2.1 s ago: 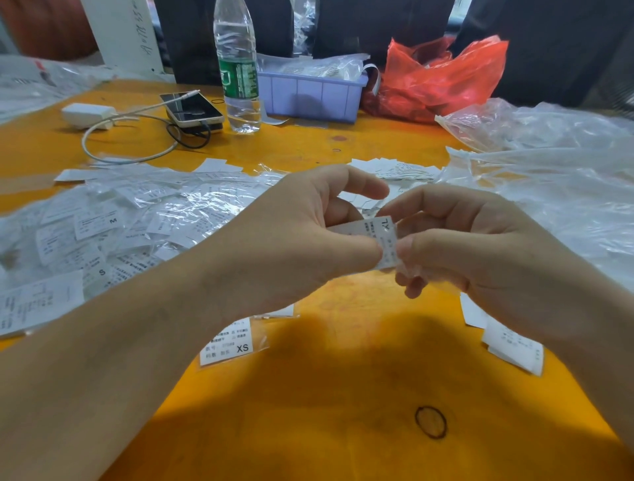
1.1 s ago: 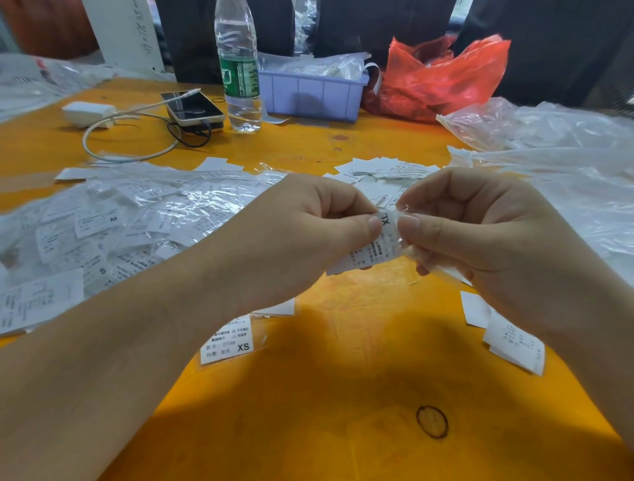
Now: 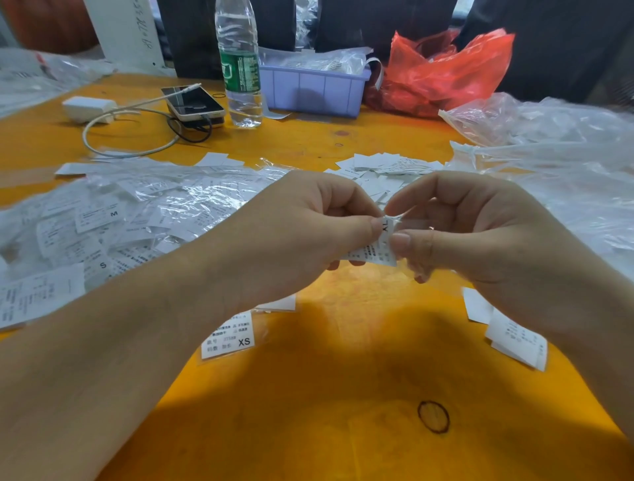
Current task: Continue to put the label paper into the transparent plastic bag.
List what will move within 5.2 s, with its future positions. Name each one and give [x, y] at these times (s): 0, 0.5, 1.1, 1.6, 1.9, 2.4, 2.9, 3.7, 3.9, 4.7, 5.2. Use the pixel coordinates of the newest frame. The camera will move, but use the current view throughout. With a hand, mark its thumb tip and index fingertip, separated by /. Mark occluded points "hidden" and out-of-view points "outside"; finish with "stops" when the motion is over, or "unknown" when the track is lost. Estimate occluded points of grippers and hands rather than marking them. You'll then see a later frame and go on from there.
white XL label in clear sleeve: [371, 244] [371, 245] [379, 213] [383, 233] [396, 212] [408, 222] [433, 229] [360, 218] [297, 199] [233, 226] [189, 245]
left hand: [383, 222]/[388, 238] [386, 223]/[387, 232] [375, 212]/[375, 202] [395, 232]/[401, 220] [372, 188]/[371, 199] [386, 200]/[385, 195] [416, 221]/[409, 214] [331, 198]/[333, 227] [300, 215]/[279, 234] [332, 234]/[342, 228] [337, 237]/[353, 242]
right hand: [399, 248]/[381, 219] [397, 261]/[377, 219] [397, 234]/[405, 192] [396, 251]/[386, 210] [404, 225]/[400, 197] [412, 222]/[407, 191] [415, 217]/[406, 186] [402, 221]/[405, 200] [400, 235]/[396, 220] [406, 245]/[401, 191] [424, 242]/[403, 212]

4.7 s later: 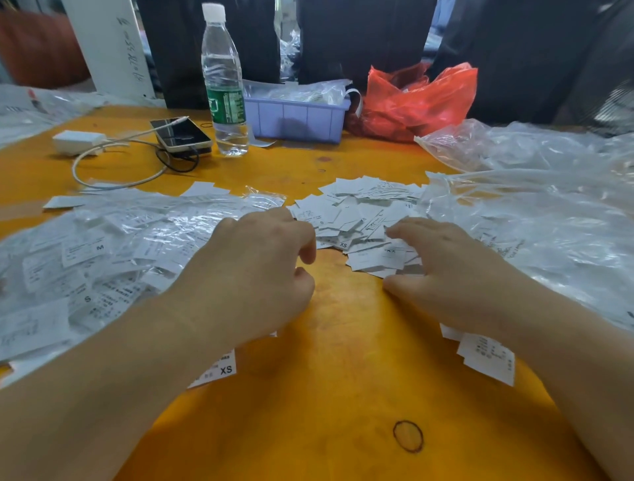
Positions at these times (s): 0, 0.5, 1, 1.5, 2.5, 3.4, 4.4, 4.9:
white XL label in clear sleeve: [210, 261] [171, 281] stops
white S label: [401, 258] [393, 261] [390, 283] [385, 283] [365, 261] [351, 268] [353, 267] [367, 270]
left hand: [311, 260]/[320, 254] [315, 263]/[330, 268] [318, 268]/[332, 275] [330, 281]/[339, 286] [376, 280]/[342, 294] [340, 280]/[329, 283] [365, 228]/[353, 251] [370, 257]/[359, 267]
right hand: [383, 268]/[377, 216] [400, 264]/[380, 236] [392, 273]/[375, 243] [377, 286]/[366, 252] [362, 274]/[363, 274] [350, 260]/[352, 263] [362, 279]/[365, 297] [354, 293]/[356, 307]

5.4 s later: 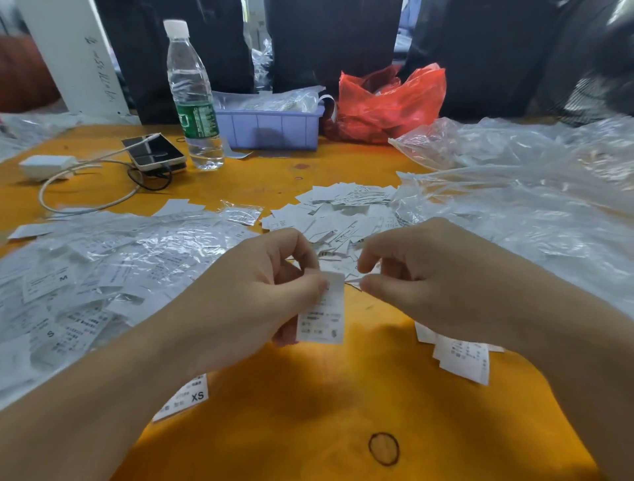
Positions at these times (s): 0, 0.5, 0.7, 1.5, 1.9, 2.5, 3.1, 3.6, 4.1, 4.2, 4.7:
white S label: [322, 307] [331, 314] [334, 317] [337, 323] [328, 312] [317, 292] [292, 308] [296, 303] [299, 301] [296, 296] [296, 286]
small transparent plastic bag: hidden hidden hidden [427, 288] [389, 246] [360, 299] [340, 287] [334, 274] [338, 287] stops
left hand: [323, 275]/[317, 286] [332, 291]/[359, 274] [335, 297]/[360, 279] [341, 306]/[366, 289] [324, 285]/[350, 292] [341, 257]/[341, 277] [321, 284]/[317, 305] [323, 275]/[324, 295] [334, 271]/[325, 296] [326, 263]/[320, 285] [328, 242]/[326, 273]
right hand: [354, 276]/[355, 276] [422, 248]/[436, 263] [454, 242]/[454, 253] [418, 261]/[441, 269] [369, 235]/[389, 220] [356, 290]/[338, 226] [352, 297]/[313, 256] [346, 318]/[321, 254] [338, 292]/[337, 302] [340, 289]/[333, 293] [345, 296]/[360, 308]

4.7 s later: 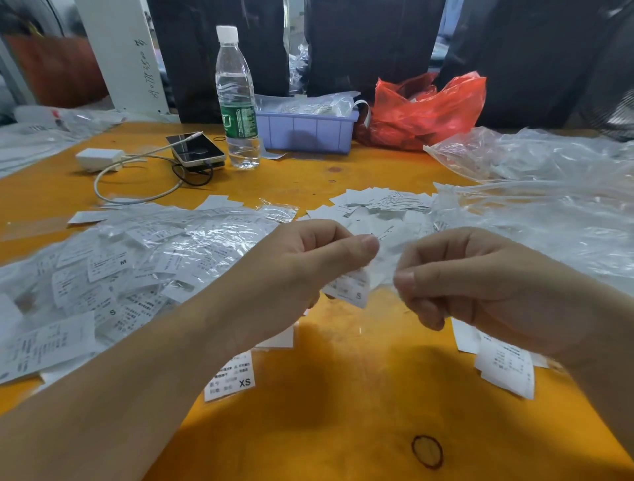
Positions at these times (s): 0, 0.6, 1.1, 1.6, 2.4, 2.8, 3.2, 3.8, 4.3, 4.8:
white S label: [349, 284] [362, 298] [359, 296] [363, 301] [332, 228] [347, 214] [357, 225] [346, 234] [347, 236] [329, 222]
small transparent plastic bag: [388, 287] [396, 274] [400, 286] [397, 288] [379, 281] [375, 296] [375, 303] [382, 300] [383, 299] [380, 289]
left hand: [388, 244]/[375, 274] [391, 263]/[385, 281] [386, 256]/[381, 279] [394, 259]/[383, 284] [332, 218]/[345, 201] [354, 221]/[350, 189] [364, 232]/[360, 213] [355, 240]/[350, 232] [365, 256]/[360, 239] [350, 245]/[348, 234]
right hand: [398, 297]/[412, 310] [395, 270]/[416, 285] [398, 267]/[416, 281] [390, 276]/[415, 280] [382, 289]/[375, 293] [377, 298]/[368, 305] [373, 304]/[364, 310] [380, 295]/[372, 294] [385, 285]/[372, 288] [386, 279]/[385, 290]

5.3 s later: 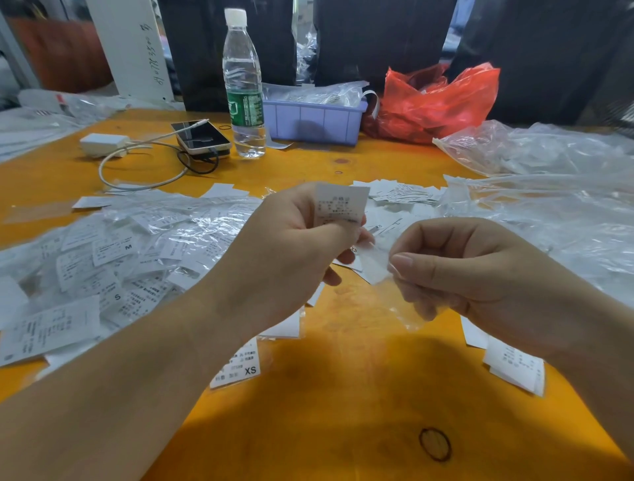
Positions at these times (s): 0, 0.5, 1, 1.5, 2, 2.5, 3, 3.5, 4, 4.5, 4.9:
white S label: [340, 209] [347, 203] [342, 202] [347, 208] [353, 208] [360, 214] [369, 223] [369, 231] [385, 212] [396, 225] [411, 211]
small transparent plastic bag: [391, 284] [388, 263] [394, 254] [395, 258] [392, 264] [393, 279] [392, 293] [397, 299] [404, 279] [396, 275] [381, 263]
left hand: [356, 225]/[371, 223] [367, 211]/[374, 202] [360, 209]/[367, 203] [366, 214]/[373, 203] [372, 217]/[385, 210] [379, 227]/[391, 218] [389, 240]/[403, 225] [387, 246]/[398, 232] [402, 253]/[401, 253] [399, 270]/[398, 272] [372, 262]/[369, 248]
right hand: [398, 272]/[393, 284] [395, 277]/[396, 280] [417, 265]/[403, 266] [406, 267]/[400, 267] [406, 262]/[400, 272] [401, 262]/[394, 281] [388, 273]/[387, 289] [390, 282]/[386, 289] [403, 255]/[395, 260] [389, 270]/[378, 251] [414, 240]/[393, 233]

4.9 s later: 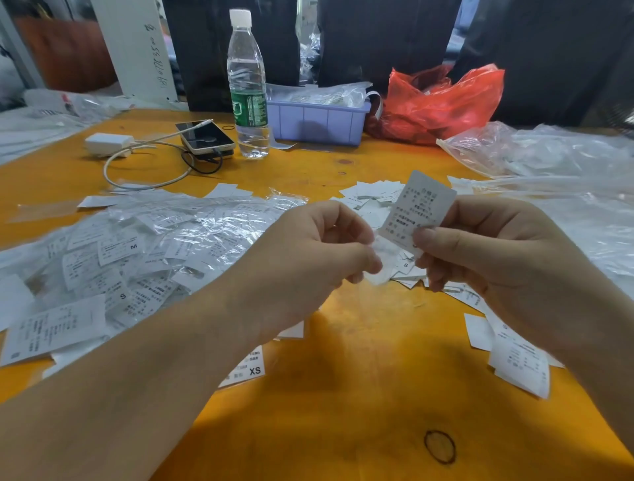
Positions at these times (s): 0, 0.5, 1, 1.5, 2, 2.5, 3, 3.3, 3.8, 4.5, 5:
white S label: [417, 212] [425, 226] [426, 229] [424, 229] [435, 225] [429, 232] [419, 223] [420, 219] [409, 231] [404, 215] [373, 213]
small transparent plastic bag: [386, 264] [381, 277] [385, 278] [385, 280] [384, 281] [381, 283] [383, 266] [386, 274] [390, 291] [384, 282] [405, 286]
left hand: [377, 264]/[374, 249] [388, 268]/[388, 246] [391, 275]/[393, 249] [396, 273]/[400, 241] [396, 274]/[401, 240] [393, 278]/[399, 241] [396, 272]/[395, 238] [404, 275]/[403, 257] [397, 259]/[408, 271] [393, 231]/[406, 247] [385, 252]/[398, 253]
right hand: [420, 242]/[398, 234] [431, 245]/[403, 238] [429, 244]/[419, 253] [428, 241]/[400, 233] [436, 242]/[415, 249] [434, 247]/[410, 250] [411, 270]/[396, 243] [429, 250]/[394, 235] [407, 285]/[407, 276] [377, 288]/[376, 296] [400, 270]/[417, 281]

